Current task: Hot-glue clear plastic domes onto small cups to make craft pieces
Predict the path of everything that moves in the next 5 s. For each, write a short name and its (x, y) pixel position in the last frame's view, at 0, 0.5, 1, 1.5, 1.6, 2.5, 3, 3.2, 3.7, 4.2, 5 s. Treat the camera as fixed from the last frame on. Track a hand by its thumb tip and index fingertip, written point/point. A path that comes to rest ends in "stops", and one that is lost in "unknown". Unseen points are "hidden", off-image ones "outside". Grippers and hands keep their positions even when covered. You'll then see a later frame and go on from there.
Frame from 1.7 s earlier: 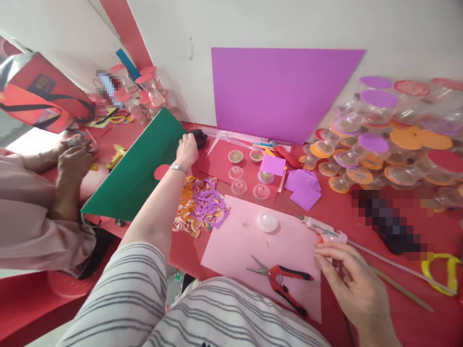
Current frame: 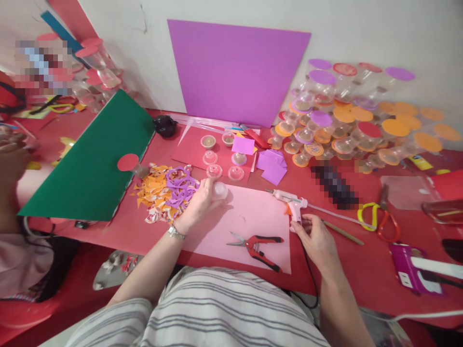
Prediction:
pink hot glue gun: (293, 203) (294, 204) (294, 203) (294, 204) (293, 204) (317, 209) (314, 220) (304, 220) (300, 219) (299, 218) (294, 217)
clear plastic dome cup: hidden hidden (209, 181) (226, 190) (238, 202) (254, 210) stops
left hand: (225, 201)/(220, 180) (218, 195)/(218, 179) (215, 187)/(211, 174) (237, 200)/(232, 182) (247, 209)/(246, 191) (249, 217)/(254, 205) stops
right hand: (291, 220)/(299, 219) (291, 219)/(297, 219) (291, 219)/(297, 219) (294, 218)/(300, 218) (294, 217)/(301, 217) (301, 226)/(306, 232) (298, 232)/(313, 247) (291, 232)/(307, 236) (292, 232)/(299, 228) (291, 232)/(299, 228) (286, 228)/(297, 226)

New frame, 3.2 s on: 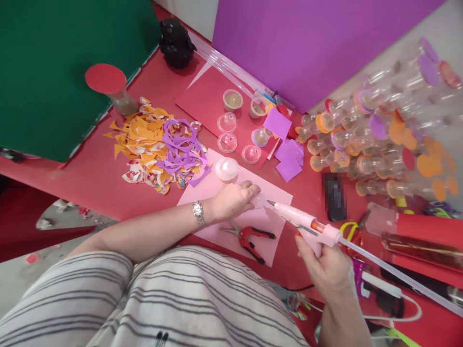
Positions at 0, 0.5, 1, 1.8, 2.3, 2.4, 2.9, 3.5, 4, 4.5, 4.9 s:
pink hot glue gun: (307, 226) (301, 223) (301, 222) (300, 221) (299, 221) (299, 221) (301, 222) (299, 221) stops
right hand: (297, 236)/(301, 239) (293, 235)/(296, 230) (292, 234)/(296, 230) (294, 232)/(297, 229) (293, 232)/(297, 233) (293, 231)/(297, 235) (296, 233)/(299, 236) (292, 233)/(298, 240) (292, 231)/(298, 239) (293, 232)/(300, 238) (294, 232)/(302, 239)

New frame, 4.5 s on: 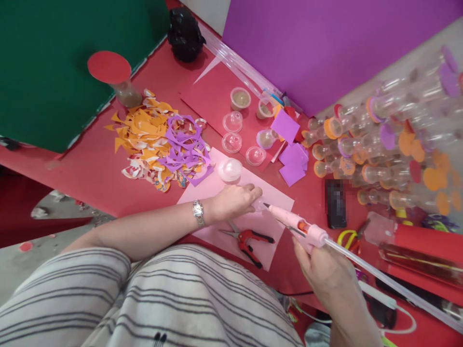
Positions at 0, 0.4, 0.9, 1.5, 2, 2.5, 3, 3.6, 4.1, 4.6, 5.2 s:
pink hot glue gun: (300, 227) (300, 225) (300, 222) (301, 221) (299, 218) (297, 217) (294, 216) (290, 214) (291, 218) (314, 215) (352, 210)
clear plastic dome cup: (258, 204) (259, 204) (259, 204) (260, 205) (260, 205) (261, 206) (261, 207) (261, 206) (261, 207) (261, 203) (307, 164)
left hand: (250, 208)/(254, 200) (250, 208)/(254, 200) (250, 208)/(254, 200) (253, 210)/(255, 200) (253, 209)/(255, 200) (252, 205)/(255, 200) (253, 205)/(256, 202) (253, 207)/(257, 202) (256, 210)/(258, 199) (258, 213)/(264, 196) (311, 179)/(308, 156)
right hand: (294, 239)/(300, 244) (295, 239)/(302, 245) (298, 238)/(308, 250) (300, 236)/(310, 249) (297, 234)/(306, 244) (296, 232)/(306, 241) (292, 229)/(301, 233) (292, 233)/(300, 240) (290, 236)/(297, 236) unknown

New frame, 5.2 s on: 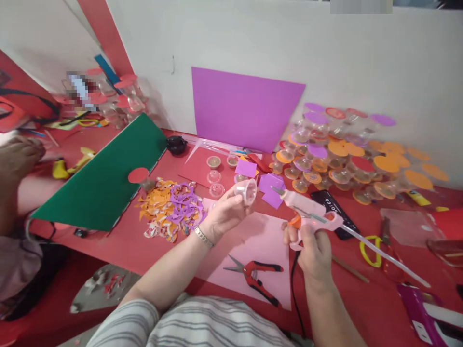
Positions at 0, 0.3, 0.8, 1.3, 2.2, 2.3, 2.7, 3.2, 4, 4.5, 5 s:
pink hot glue gun: (310, 212) (291, 227) (287, 231) (284, 226) (285, 221) (285, 221) (281, 221) (285, 225) (277, 224) (276, 223) (288, 228)
clear plastic dome cup: (247, 191) (244, 202) (250, 206) (255, 210) (256, 211) (257, 211) (258, 212) (260, 212) (257, 214) (257, 216) (264, 215)
left hand: (245, 199)/(252, 185) (236, 207)/(248, 195) (252, 219)/(255, 203) (257, 222)/(257, 203) (259, 222)/(258, 204) (259, 222)/(259, 205) (261, 223)/(261, 207) (257, 221)/(263, 204) (262, 225)/(269, 205) (267, 228)/(270, 206) (254, 220)/(271, 213)
right hand: (301, 223)/(297, 240) (280, 239)/(276, 251) (275, 242)/(271, 253) (279, 237)/(278, 257) (281, 232)/(287, 253) (280, 231)/(286, 253) (277, 230)/(279, 250) (273, 236)/(273, 253) (267, 236)/(271, 252) (270, 239)/(273, 255) (270, 240)/(273, 245)

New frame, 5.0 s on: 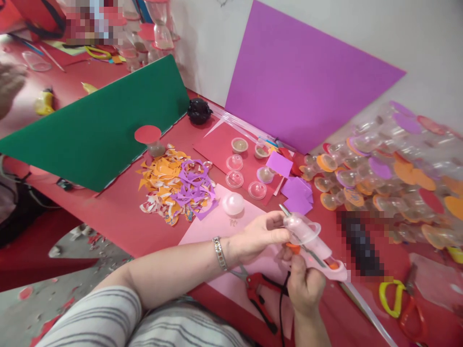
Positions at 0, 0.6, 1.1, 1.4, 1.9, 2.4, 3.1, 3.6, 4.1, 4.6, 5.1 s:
pink hot glue gun: (313, 248) (304, 241) (308, 242) (306, 246) (302, 240) (304, 238) (337, 248) (327, 258) (316, 251) (309, 248) (330, 252)
clear plastic dome cup: (302, 229) (292, 224) (299, 228) (293, 225) (289, 222) (283, 214) (273, 205) (272, 203) (274, 205) (277, 210) (264, 194)
left hand: (296, 236)/(305, 228) (300, 244)/(304, 222) (303, 247)/(303, 220) (302, 242)/(305, 226) (300, 242)/(298, 216) (297, 234)/(293, 206) (282, 216)/(285, 194) (265, 204)/(280, 189) (260, 201)/(281, 190) (263, 205)/(283, 198) (256, 192)/(274, 181)
right hand: (287, 255)/(286, 260) (290, 254)/(287, 272) (298, 251)/(292, 272) (283, 254)/(282, 266) (291, 250)/(290, 271) (299, 249)/(293, 272) (323, 258)/(311, 277) (309, 266)/(296, 276) (299, 260)/(286, 267) (296, 257)/(283, 263) (310, 260)/(298, 274)

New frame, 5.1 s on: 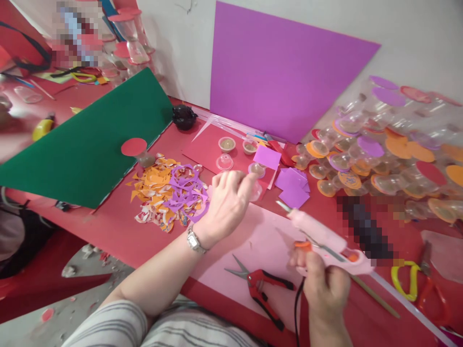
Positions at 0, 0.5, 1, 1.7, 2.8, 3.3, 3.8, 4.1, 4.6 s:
pink hot glue gun: (326, 241) (342, 245) (352, 244) (349, 239) (333, 234) (323, 231) stops
clear plastic dome cup: (252, 191) (255, 191) (276, 229) (260, 213) (220, 161) (227, 162) (227, 162) (227, 162) hidden
clear plastic dome cup: (226, 178) (226, 178) (226, 178) (226, 178) (226, 178) (226, 178) (225, 179) (218, 166) (223, 163)
left hand: (244, 189)/(260, 176) (259, 196)/(260, 174) (276, 238)/(277, 219) (253, 211)/(260, 212) (219, 170)/(220, 147) (224, 182)/(227, 165) (225, 185)/(225, 172) (216, 172)/(216, 158) (222, 167)/(222, 156)
right hand: (306, 252)/(297, 268) (322, 253)/(313, 272) (329, 249)/(321, 245) (327, 249)/(314, 268) (320, 246)/(308, 260) (312, 241)/(302, 259) stops

